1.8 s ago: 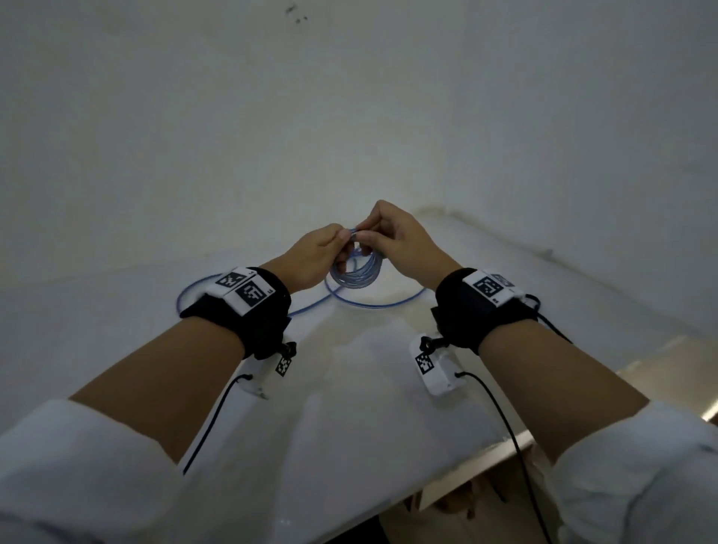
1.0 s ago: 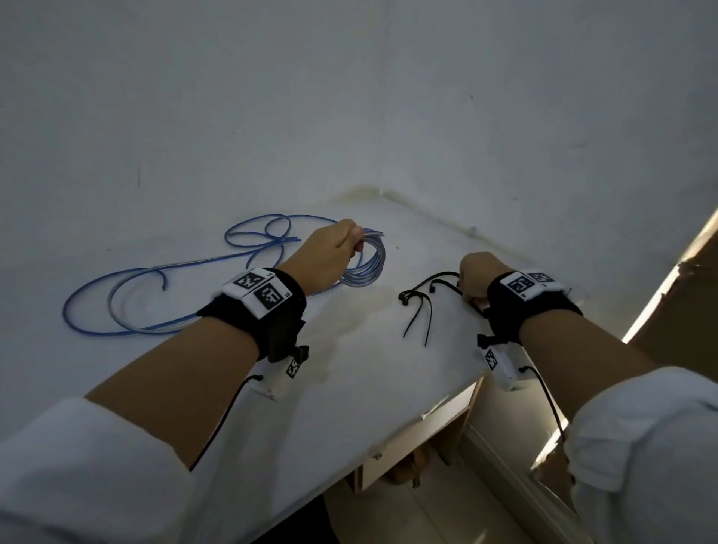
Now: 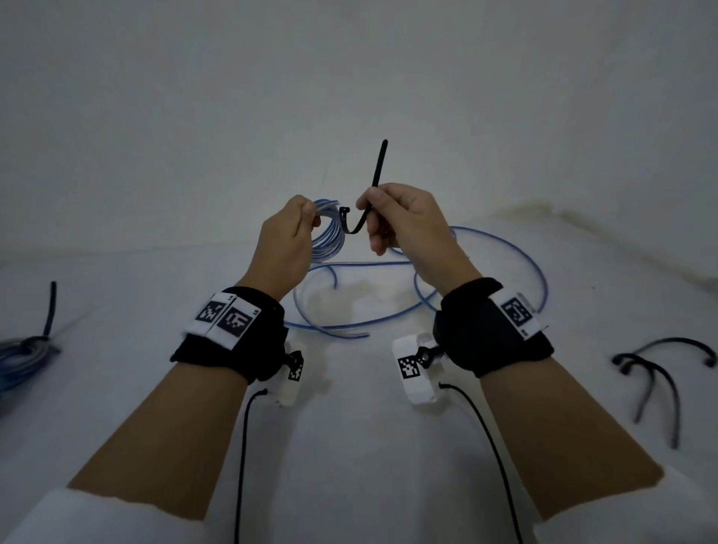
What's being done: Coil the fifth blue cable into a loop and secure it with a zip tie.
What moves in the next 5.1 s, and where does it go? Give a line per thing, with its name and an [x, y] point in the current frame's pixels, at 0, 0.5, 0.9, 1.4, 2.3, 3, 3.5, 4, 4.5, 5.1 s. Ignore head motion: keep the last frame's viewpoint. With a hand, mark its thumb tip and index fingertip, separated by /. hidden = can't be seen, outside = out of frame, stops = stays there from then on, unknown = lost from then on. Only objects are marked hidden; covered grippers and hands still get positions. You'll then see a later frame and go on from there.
blue cable (fifth): [325, 230] [316, 233] [314, 244] [308, 239] [309, 236] [317, 239] [325, 248] [327, 258] [347, 271] [369, 279]
black zip tie: [371, 196] [340, 214] [331, 217] [329, 214] [325, 229] [333, 227] [343, 231] [340, 235] [370, 241] [389, 249]
left hand: [308, 199]/[317, 221] [307, 203]/[310, 228] [305, 211]/[308, 233] [301, 207]/[305, 225] [306, 204]/[313, 204] [318, 209]/[325, 207] [333, 224]/[339, 220] [335, 232]/[343, 226] [355, 243]/[364, 245] [378, 254]/[378, 258]
right hand: [372, 194]/[358, 212] [341, 216]/[327, 229] [335, 218]/[320, 222] [340, 206]/[320, 224] [336, 218]/[336, 223] [339, 220]/[335, 226] [349, 212]/[341, 206] [347, 218]/[353, 218] [382, 217]/[386, 216] [389, 223]/[393, 221]

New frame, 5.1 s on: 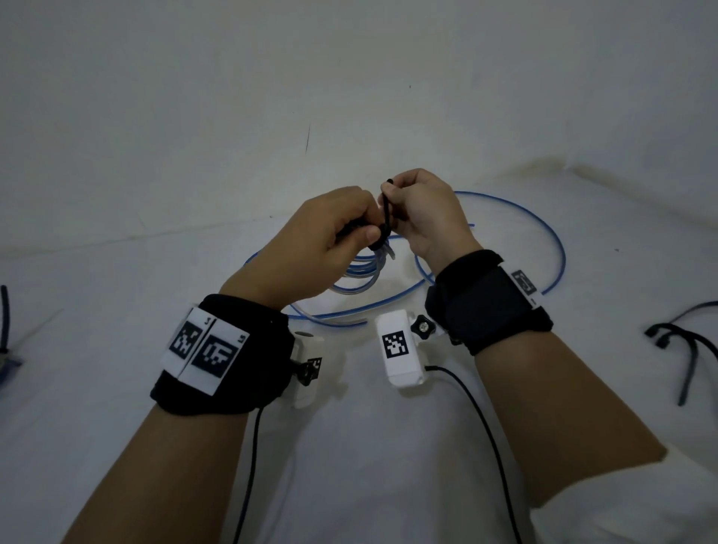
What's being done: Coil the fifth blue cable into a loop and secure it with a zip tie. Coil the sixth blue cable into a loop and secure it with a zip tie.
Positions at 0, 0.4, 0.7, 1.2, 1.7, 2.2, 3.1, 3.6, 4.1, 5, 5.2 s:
blue cable (fifth): [361, 261] [266, 223] [158, 251] [7, 340] [11, 367] [12, 370] [15, 377] stops
blue cable (sixth): [337, 324] [337, 324] [337, 324] [337, 324] [337, 324] [337, 324] [327, 246] [293, 233] [281, 204] [259, 261] [254, 243]
black zip tie: [385, 221] [245, 168] [75, 202] outside outside outside outside stops
left hand: [372, 228]/[373, 233] [278, 191]/[275, 189] [191, 246]/[196, 228] [8, 320]/[16, 307] [18, 348]/[2, 345] [105, 264]/[96, 266] [294, 274]/[290, 275] [284, 248]/[292, 241] [234, 213]/[256, 216] [238, 235]/[248, 236] [242, 234]/[258, 248]
right hand: [384, 191]/[389, 187] [304, 187]/[305, 208] [185, 225]/[186, 236] [68, 310]/[67, 312] [80, 334]/[81, 338] [210, 290]/[211, 292] [326, 291]/[330, 292] [313, 222]/[308, 211] [324, 232]/[311, 232] [291, 257]/[281, 255] [268, 234]/[268, 230]

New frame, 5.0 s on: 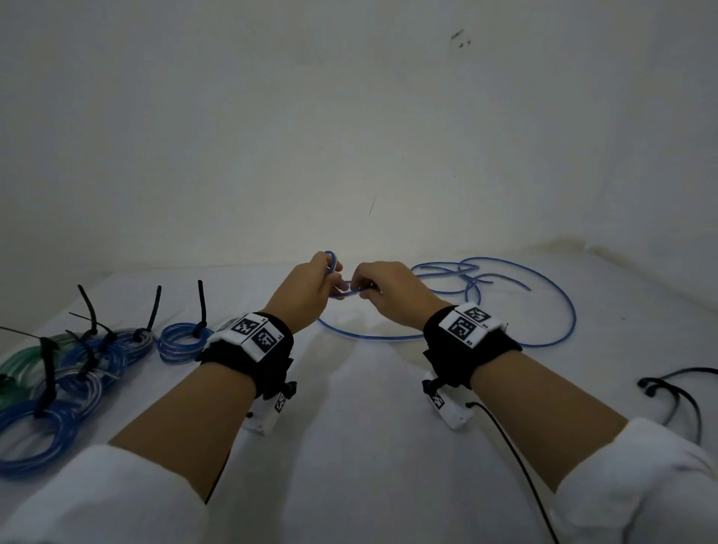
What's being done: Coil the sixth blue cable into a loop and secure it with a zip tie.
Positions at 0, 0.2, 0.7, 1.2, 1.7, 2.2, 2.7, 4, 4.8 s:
blue cable (sixth): [350, 287] [352, 274] [359, 252] [351, 261] [345, 263] [358, 274] [363, 271] [359, 300] [354, 259]
left hand: [332, 270]/[336, 272] [336, 270]/[344, 280] [330, 255]/[341, 269] [326, 233]/[339, 229] [327, 256]/[331, 252] [343, 276]/[346, 283] [349, 283]/[348, 293] [329, 261]/[338, 271] [344, 248]/[360, 242]
right hand: [363, 289]/[356, 287] [353, 271]/[353, 269] [387, 265]/[372, 263] [373, 292]/[357, 281] [382, 273]/[364, 274] [362, 275]/[359, 274] [361, 283]/[367, 273] [384, 271]/[382, 272] [405, 273]/[403, 271]

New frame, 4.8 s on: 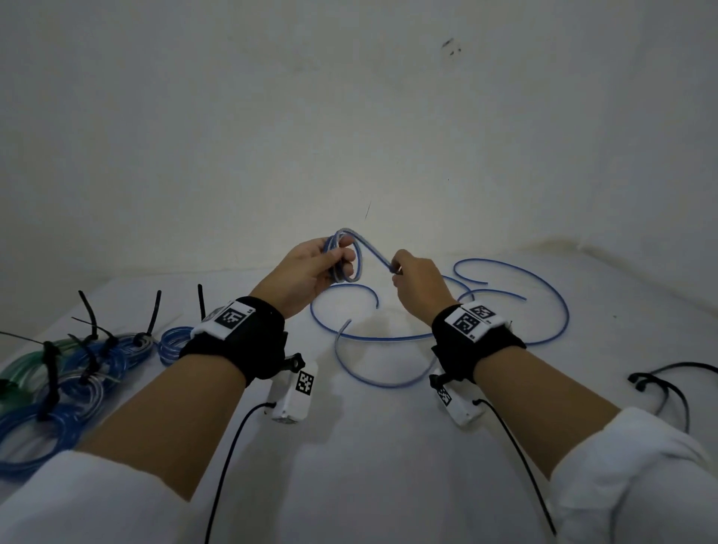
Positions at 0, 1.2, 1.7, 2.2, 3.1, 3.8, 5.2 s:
blue cable (sixth): [350, 260] [351, 274] [354, 280] [355, 284] [341, 242] [343, 270] [326, 244]
left hand: [339, 250]/[355, 244] [343, 270]/[346, 279] [355, 286]/[348, 295] [353, 270]/[359, 280] [339, 235]/[345, 227] [341, 267]/[346, 272] [316, 232]/[326, 241]
right hand: [399, 273]/[398, 271] [373, 282]/[371, 279] [365, 281]/[367, 279] [372, 262]/[370, 259] [374, 284]/[364, 286] [363, 271]/[362, 264] [394, 283]/[372, 260]

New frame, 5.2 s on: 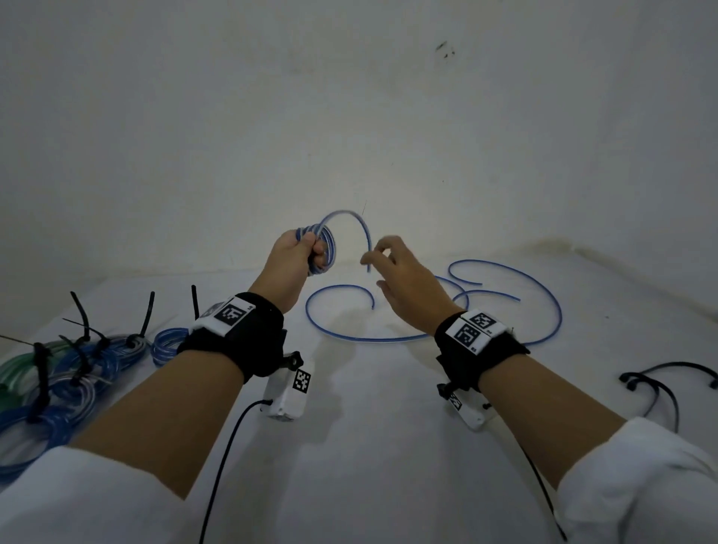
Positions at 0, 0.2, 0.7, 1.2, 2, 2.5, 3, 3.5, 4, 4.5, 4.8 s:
blue cable (sixth): [321, 246] [330, 260] [318, 254] [338, 259] [379, 293] [474, 297] [569, 318] [585, 321] [508, 296] [408, 283] [373, 287]
black zip tie: [679, 363] [679, 363] [679, 363] [679, 363] [679, 363] [679, 363] [679, 363] [691, 382] [591, 279] [431, 263] [389, 255]
left hand: [311, 234]/[320, 242] [321, 241]/[329, 251] [310, 241]/[324, 245] [331, 247]/[344, 249] [375, 265]/[373, 262] [465, 271]/[477, 288] [563, 288]/[560, 307] [579, 290]/[576, 309] [502, 269]/[500, 288] [400, 261]/[395, 278] [362, 263]/[360, 278]
right hand: [389, 284]/[367, 261] [409, 276]/[370, 253] [370, 279]/[367, 272] [348, 289]/[350, 294] [381, 273]/[384, 270] [475, 272]/[471, 268] [667, 341]/[645, 331] [711, 383]/[712, 381] [580, 287]/[581, 282] [421, 277]/[426, 272] [379, 267]/[385, 263]

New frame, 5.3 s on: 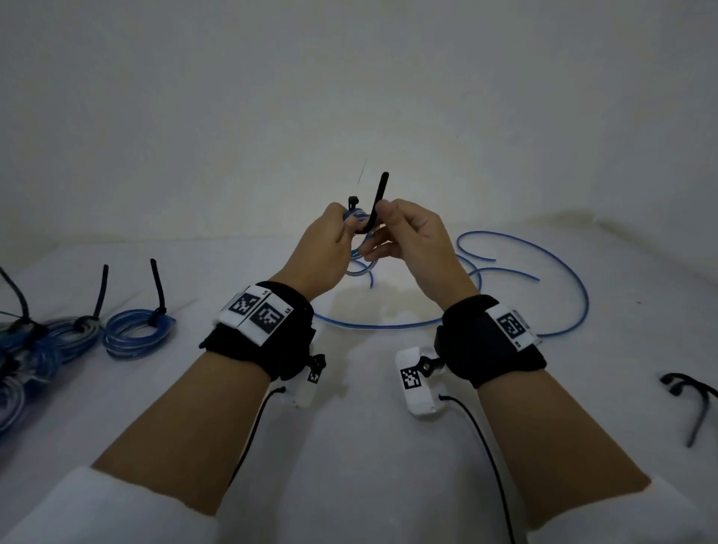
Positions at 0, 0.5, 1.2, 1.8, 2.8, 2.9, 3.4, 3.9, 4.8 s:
blue cable (sixth): [360, 243] [357, 249] [354, 254] [354, 255] [368, 263] [370, 264] [377, 278] [379, 300] [300, 297]
black zip tie: [371, 215] [363, 231] [359, 235] [360, 236] [380, 234] [383, 233] [401, 246] [400, 255] [302, 261]
left hand: [354, 212]/[352, 228] [350, 219]/[346, 231] [347, 221]/[346, 228] [349, 223]/[346, 234] [369, 233]/[371, 236] [372, 234]/[376, 237] [386, 246]/[387, 249] [385, 263]/[393, 263] [298, 249]/[301, 253]
right hand: [377, 207]/[366, 223] [373, 220]/[373, 230] [371, 226]/[366, 234] [371, 228]/[366, 236] [385, 214]/[386, 215] [387, 209]/[387, 213] [399, 219]/[398, 223] [398, 212]/[393, 221] [319, 223]/[327, 239]

